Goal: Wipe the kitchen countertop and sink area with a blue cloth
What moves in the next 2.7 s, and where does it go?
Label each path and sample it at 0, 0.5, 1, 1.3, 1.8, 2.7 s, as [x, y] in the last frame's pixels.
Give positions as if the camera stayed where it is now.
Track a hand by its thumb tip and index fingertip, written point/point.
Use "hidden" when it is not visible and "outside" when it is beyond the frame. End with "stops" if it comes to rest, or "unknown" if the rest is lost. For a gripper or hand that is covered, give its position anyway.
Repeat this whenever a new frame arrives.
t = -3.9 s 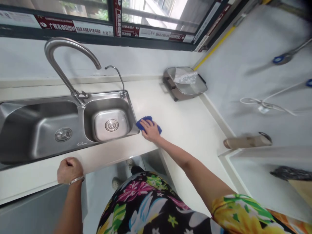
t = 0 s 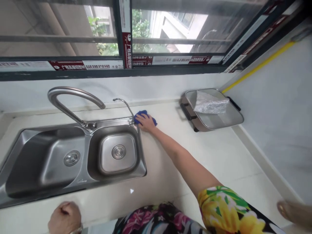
blue cloth: [145, 118] [145, 138] [144, 120] [144, 118] [135, 113] [146, 118]
right hand: [139, 124]/[135, 119] [139, 146]/[137, 143] [138, 125]/[135, 122] [139, 121]/[137, 116] [130, 114]/[127, 112] [141, 119]/[138, 115]

